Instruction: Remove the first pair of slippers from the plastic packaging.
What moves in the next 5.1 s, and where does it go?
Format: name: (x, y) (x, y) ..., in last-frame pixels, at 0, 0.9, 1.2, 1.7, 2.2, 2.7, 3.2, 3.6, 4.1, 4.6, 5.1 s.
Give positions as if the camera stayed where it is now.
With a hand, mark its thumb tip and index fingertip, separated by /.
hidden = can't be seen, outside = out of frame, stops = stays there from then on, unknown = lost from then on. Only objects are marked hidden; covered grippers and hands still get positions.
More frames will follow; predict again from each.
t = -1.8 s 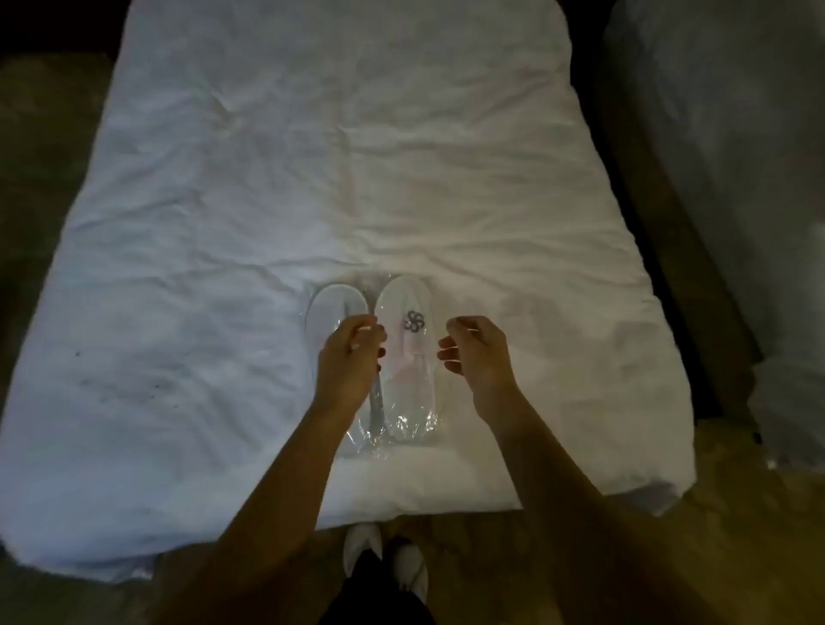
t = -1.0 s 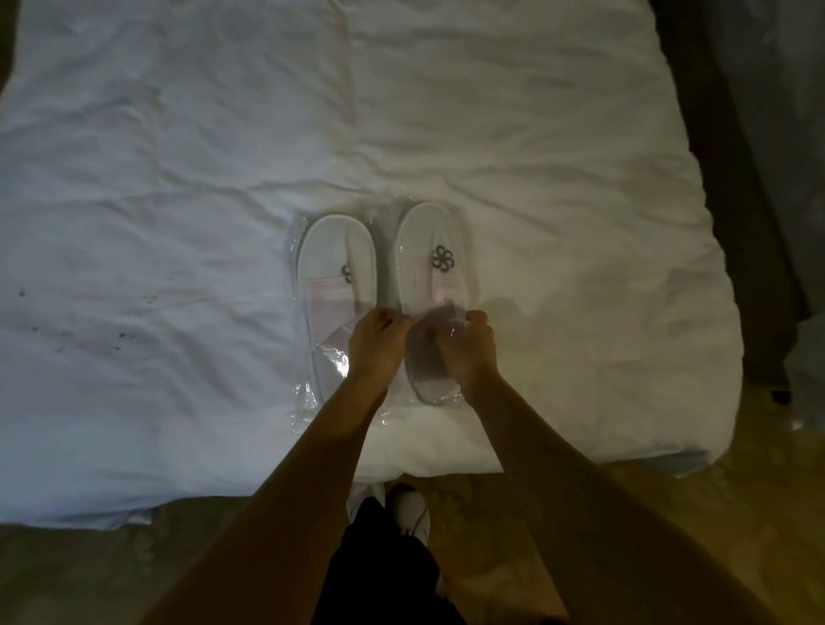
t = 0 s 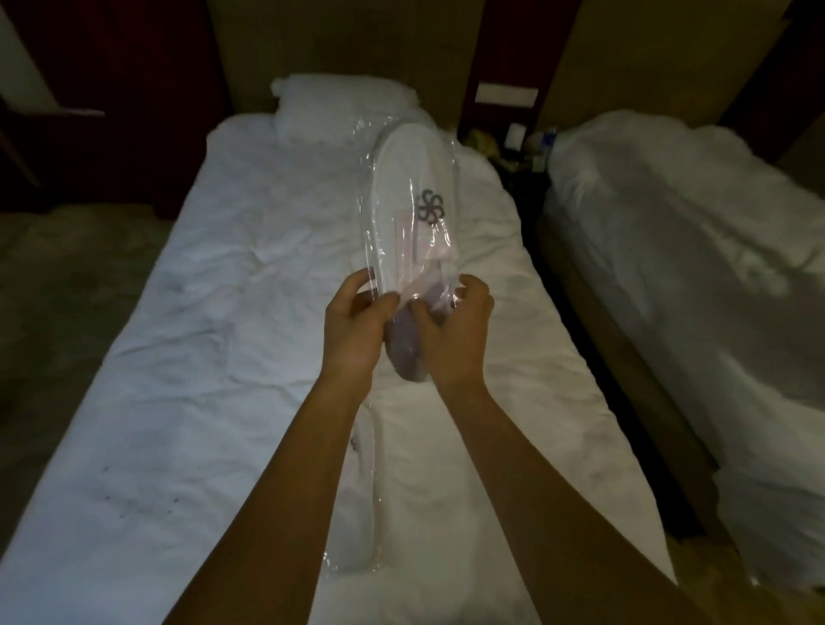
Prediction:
white slipper with flower logo: (415, 251) (453, 231) (483, 212) (485, 204) (465, 214) (464, 212) (484, 204) (484, 203) (468, 237) (467, 207) (471, 207)
clear plastic slipper bag: (414, 249) (456, 231) (487, 212) (489, 200) (468, 211) (466, 213) (483, 209) (485, 206) (469, 237) (473, 207) (465, 207)
left hand: (393, 292)/(385, 267) (426, 295)/(434, 270) (438, 332)/(445, 332) (460, 327)/(462, 360) (439, 348)/(454, 369) (428, 371)/(449, 386) (429, 419)/(453, 424) (380, 306)/(395, 304) (465, 306)/(448, 285) (467, 274)/(446, 257) (472, 277)/(457, 263)
right hand: (410, 299)/(456, 277) (446, 293)/(453, 309) (484, 286)/(480, 275) (483, 289)/(479, 275) (474, 290)/(472, 278) (468, 288)/(463, 282) (482, 272)/(477, 273) (488, 272)/(480, 272) (484, 297)/(478, 285) (487, 339)/(481, 345) (471, 372)/(462, 373)

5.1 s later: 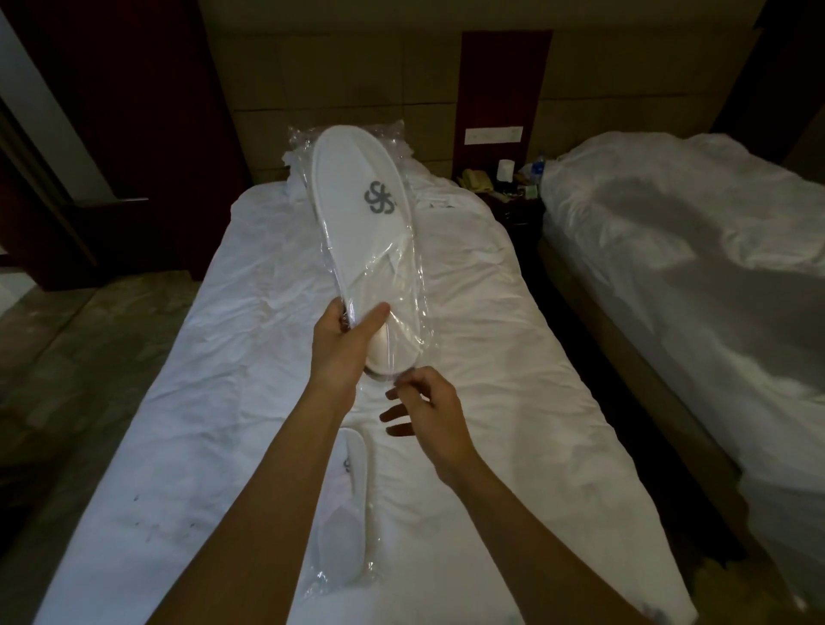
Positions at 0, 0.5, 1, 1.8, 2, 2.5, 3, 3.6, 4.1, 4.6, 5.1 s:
white slipper with flower logo: (370, 251) (360, 260) (374, 265) (434, 369) (456, 414) (491, 489) (512, 497) (525, 504) (517, 471) (510, 471) (572, 459)
white slipper with flower logo: hidden hidden hidden hidden hidden hidden hidden hidden hidden (476, 466) (533, 451)
clear plastic slipper bag: (371, 251) (360, 259) (376, 260) (397, 318) (406, 339) (417, 364) (396, 391) (411, 461) (405, 468) stops
left hand: (386, 305)/(375, 295) (377, 307)/(365, 297) (387, 310)/(373, 304) (417, 350)/(409, 352) (426, 368)/(415, 372) (434, 405)/(432, 409) (405, 422)/(412, 421) (407, 498)/(405, 502) (488, 476)/(517, 495) (492, 510)/(533, 528) (556, 513)/(570, 515)
right hand: (402, 384)/(397, 386) (394, 375)/(398, 369) (402, 364)/(403, 359) (461, 439)/(462, 440) (491, 479)/(490, 482) (551, 570)/(544, 562) (572, 596)/(563, 588) (570, 607)/(562, 594) (545, 573)/(531, 564) (532, 585)/(511, 576) (597, 539)/(606, 531)

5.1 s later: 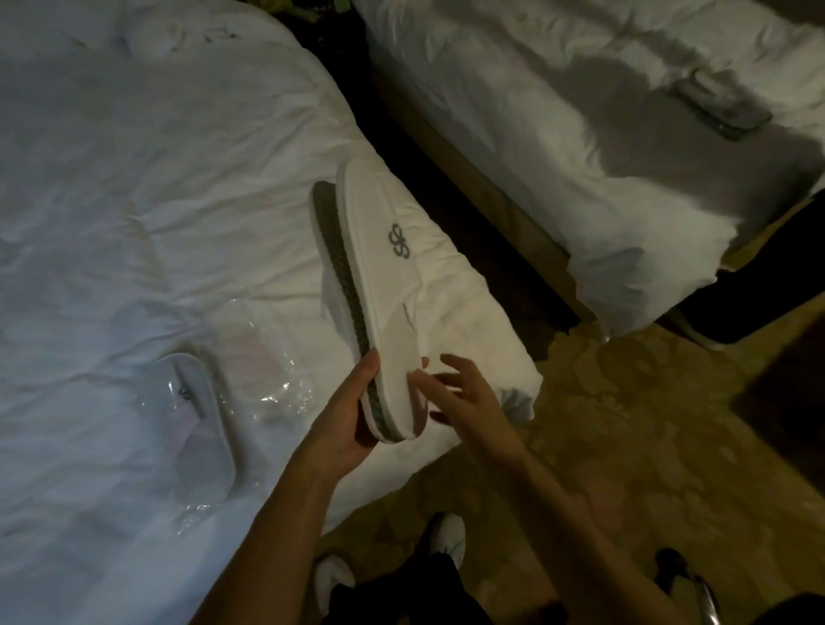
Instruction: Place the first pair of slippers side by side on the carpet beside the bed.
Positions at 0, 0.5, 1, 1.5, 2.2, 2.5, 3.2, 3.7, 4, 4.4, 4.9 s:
white slipper with flower logo: (384, 296) (510, 307) (562, 341) (611, 346) (609, 331) (600, 326) (571, 336) (562, 354) (561, 346) (535, 353) (498, 352)
white slipper with flower logo: (340, 303) (456, 293) (502, 322) (567, 315) (585, 295) (577, 297) (551, 301) (553, 318) (561, 317) (542, 332) (514, 333)
left hand: (373, 357)/(398, 351) (466, 336)/(450, 337) (489, 382)/(474, 340) (550, 373)/(541, 342) (594, 328)/(581, 322) (589, 325)/(585, 322) (552, 320)/(538, 325) (550, 323)/(538, 324) (540, 301)/(535, 311) (564, 365)/(553, 370) (517, 371)/(501, 367)
right hand: (413, 366)/(432, 353) (499, 362)/(516, 346) (555, 382)/(570, 370) (598, 375)/(614, 372) (601, 349)/(612, 350) (593, 345)/(596, 349) (594, 306)/(602, 301) (588, 333)/(580, 338) (594, 343)/(588, 346) (576, 354)/(574, 358) (536, 358)/(534, 356)

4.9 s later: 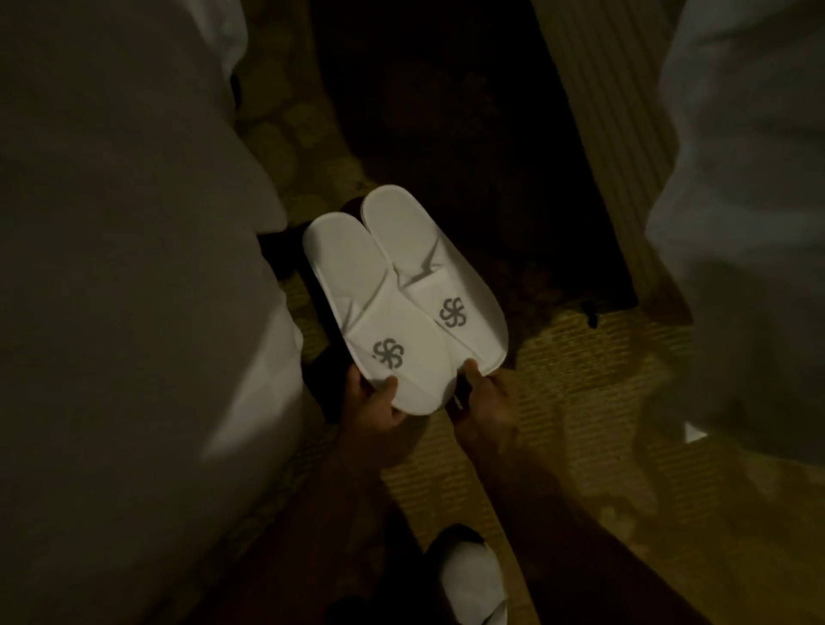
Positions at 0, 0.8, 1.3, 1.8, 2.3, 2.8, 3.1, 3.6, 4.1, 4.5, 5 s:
white slipper with flower logo: (374, 314) (334, 294) (338, 293) (317, 304) (315, 306) (316, 310) (314, 309) (313, 300) (312, 309) stops
white slipper with flower logo: (436, 280) (405, 272) (401, 268) (380, 280) (381, 282) (381, 284) (382, 279) (380, 281) (372, 293) stops
left hand: (395, 382)/(371, 354) (322, 347)/(297, 330) (372, 325)/(316, 303) (349, 344)/(299, 331) (343, 352)/(299, 334) (349, 366)/(319, 336) (354, 369)/(321, 338) (352, 332)/(302, 306) (347, 344)/(298, 310) (345, 347)/(300, 309) (339, 343)/(300, 312)
right hand: (463, 365)/(466, 355) (402, 355)/(404, 360) (403, 323)/(429, 277) (379, 341)/(400, 299) (379, 344)/(404, 306) (384, 381)/(399, 319) (385, 377)/(398, 318) (370, 368)/(396, 318) (359, 371)/(385, 313) (355, 360)/(376, 297) (360, 361)/(380, 299)

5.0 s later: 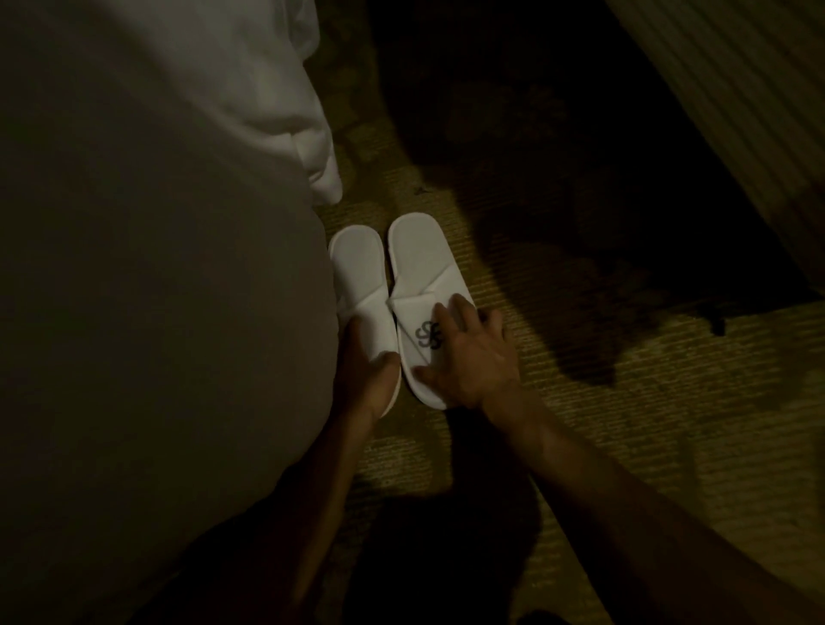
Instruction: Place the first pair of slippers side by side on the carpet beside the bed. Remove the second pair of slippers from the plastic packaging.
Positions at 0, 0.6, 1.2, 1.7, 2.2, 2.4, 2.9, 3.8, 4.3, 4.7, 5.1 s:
white slipper with flower logo: (363, 313) (365, 309) (365, 287) (365, 287) (365, 287) hidden hidden hidden hidden hidden hidden
left hand: (390, 346)/(348, 310) (385, 347)/(345, 312) (404, 329)/(383, 303) (385, 195)/(386, 217) unknown
right hand: (414, 368)/(439, 298) (410, 366)/(441, 301) (418, 327)/(431, 294) (422, 211)/(431, 222) unknown

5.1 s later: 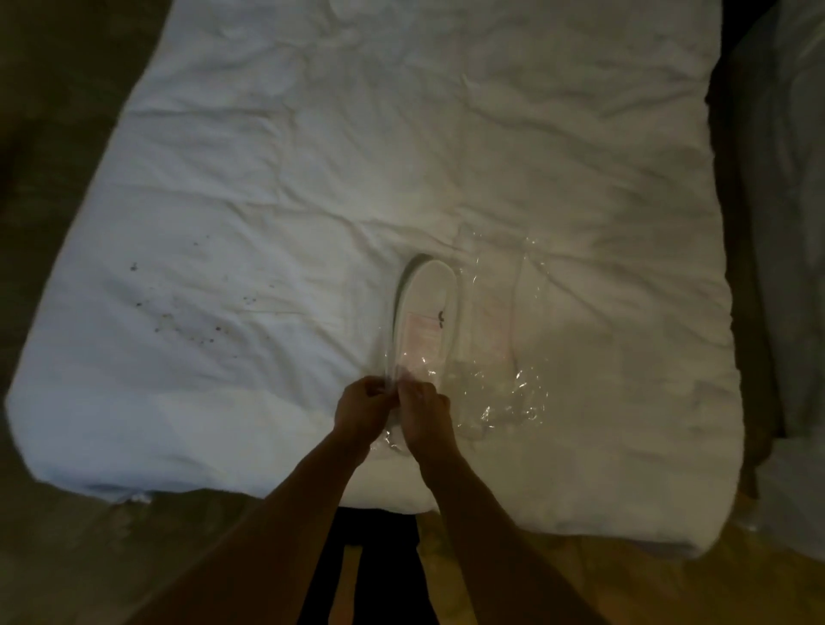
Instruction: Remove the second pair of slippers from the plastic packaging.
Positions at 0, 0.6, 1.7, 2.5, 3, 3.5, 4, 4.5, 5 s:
pair of white slippers: (421, 341) (434, 135) outside outside outside outside outside outside outside
clear plastic slipper bag: (421, 341) (436, 129) outside outside outside outside outside outside outside
left hand: (400, 395)/(401, 392) (475, 249)/(466, 199) outside unknown
right hand: (408, 383)/(405, 378) (423, 191)/(432, 193) outside outside outside outside unknown

